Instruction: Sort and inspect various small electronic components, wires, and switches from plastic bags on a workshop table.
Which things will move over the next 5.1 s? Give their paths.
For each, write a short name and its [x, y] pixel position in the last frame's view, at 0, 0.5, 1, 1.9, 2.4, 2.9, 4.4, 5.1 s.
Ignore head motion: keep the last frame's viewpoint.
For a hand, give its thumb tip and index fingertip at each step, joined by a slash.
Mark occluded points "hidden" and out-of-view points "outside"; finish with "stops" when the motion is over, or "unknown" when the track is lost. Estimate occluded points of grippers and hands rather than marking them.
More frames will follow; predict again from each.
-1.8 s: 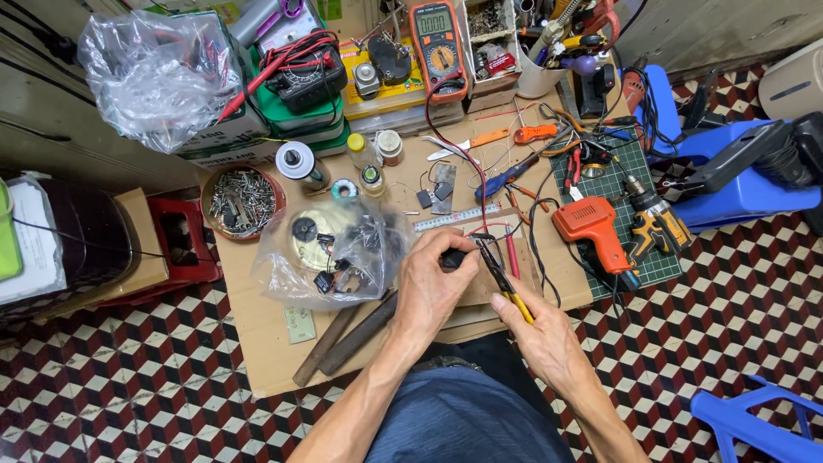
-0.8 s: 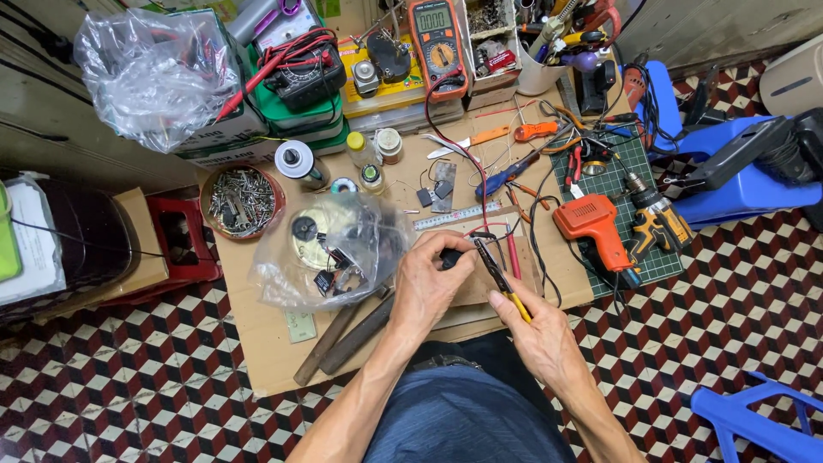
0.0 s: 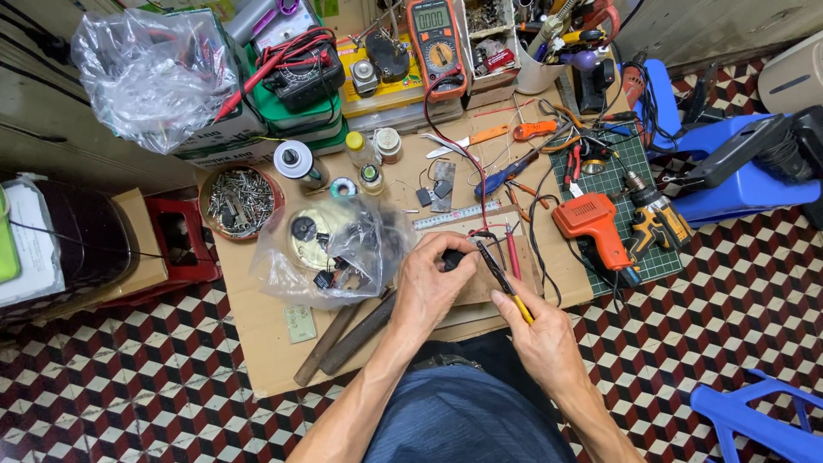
yellow-handled wire stripper: [504, 284] [515, 283] [508, 292] [562, 258] [553, 232] [568, 238] [553, 272] [554, 268]
black capacitor with red wires: [454, 258] [478, 275] [473, 295] [441, 269] [479, 264] [496, 284] [488, 274] [490, 276]
left hand: [474, 257]/[469, 250] [476, 263]/[480, 261] [470, 274]/[475, 275] [438, 260]/[442, 256] [491, 282]/[468, 236] [497, 308]/[494, 262] [497, 303]/[500, 272] [497, 295]/[497, 275]
right hand: [497, 299]/[505, 275] [515, 298]/[523, 257] [516, 307]/[517, 271] [549, 273]/[539, 295] [517, 259]/[515, 242] [524, 268]/[531, 246] [525, 287]/[531, 264] [520, 279]/[528, 262]

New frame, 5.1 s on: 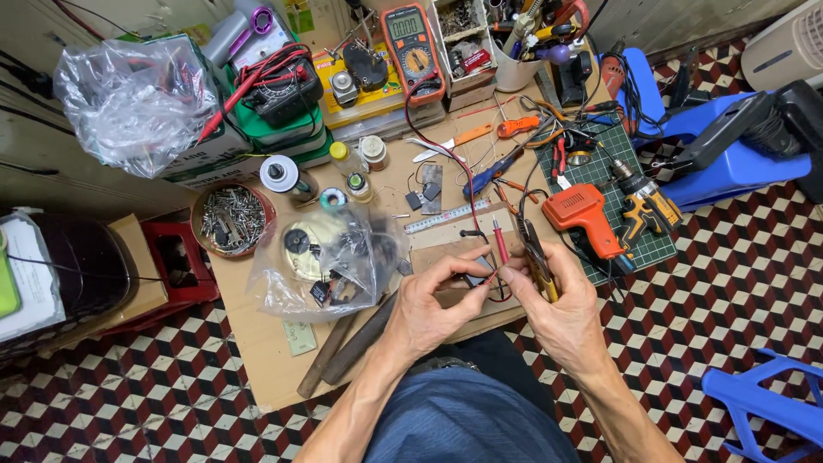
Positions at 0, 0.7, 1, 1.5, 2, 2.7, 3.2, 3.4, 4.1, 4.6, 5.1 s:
yellow-handled wire stripper: [538, 261] [528, 262] [522, 260] [520, 239] [518, 237] [516, 243] [520, 246] [523, 247] [504, 290] [487, 288] [492, 283]
black capacitor with red wires: [475, 274] [466, 276] [465, 276] [473, 288] [478, 289] [479, 292] [480, 295] [479, 295] [449, 261] stops
left hand: [483, 293]/[482, 272] [478, 292]/[470, 272] [478, 289]/[469, 267] [475, 285]/[470, 269] [477, 287]/[475, 271] [486, 292]/[480, 276] [486, 292]/[479, 278] [486, 293]/[481, 280] [447, 254]/[446, 246] stops
right hand: [505, 275]/[512, 257] [497, 277]/[504, 258] [495, 281]/[501, 250] [493, 276]/[497, 251] [492, 275]/[495, 250] [501, 278]/[501, 254] [500, 282]/[504, 255] [500, 281]/[505, 257] [496, 309]/[510, 292] [477, 299]/[491, 289] [478, 292]/[490, 283]

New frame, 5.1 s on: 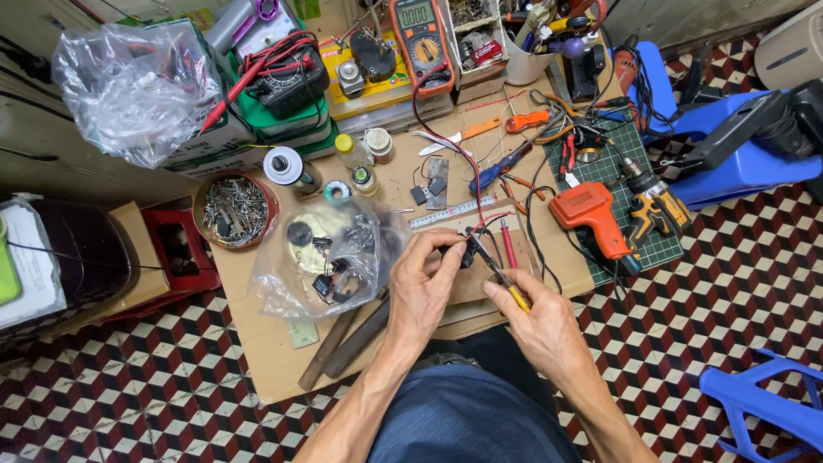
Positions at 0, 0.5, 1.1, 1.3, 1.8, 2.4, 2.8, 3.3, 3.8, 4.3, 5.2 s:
yellow-handled wire stripper: [504, 279] [500, 275] [497, 276] [495, 277] [493, 276] [489, 277] [486, 277] [493, 278] [502, 273] [515, 277] [512, 281]
black capacitor with red wires: [464, 255] [465, 256] [465, 259] [465, 260] [462, 260] [459, 248] [453, 242] [457, 244] [477, 253] [486, 274] [476, 269]
left hand: [460, 248]/[460, 241] [460, 246]/[457, 240] [459, 252]/[457, 241] [458, 253]/[458, 242] [455, 255]/[455, 245] [453, 256]/[452, 246] [450, 258]/[447, 248] [457, 258]/[453, 247] [463, 258]/[464, 250] [472, 263]/[476, 252] [477, 257]/[476, 250]
right hand: [490, 288]/[501, 279] [489, 287]/[491, 304] [484, 294]/[507, 269] [483, 297]/[509, 272] [482, 300]/[510, 268] [478, 301]/[503, 275] [476, 302]/[500, 276] [488, 297]/[507, 279] [506, 291]/[519, 268] [528, 297]/[530, 267] [503, 298]/[499, 303]

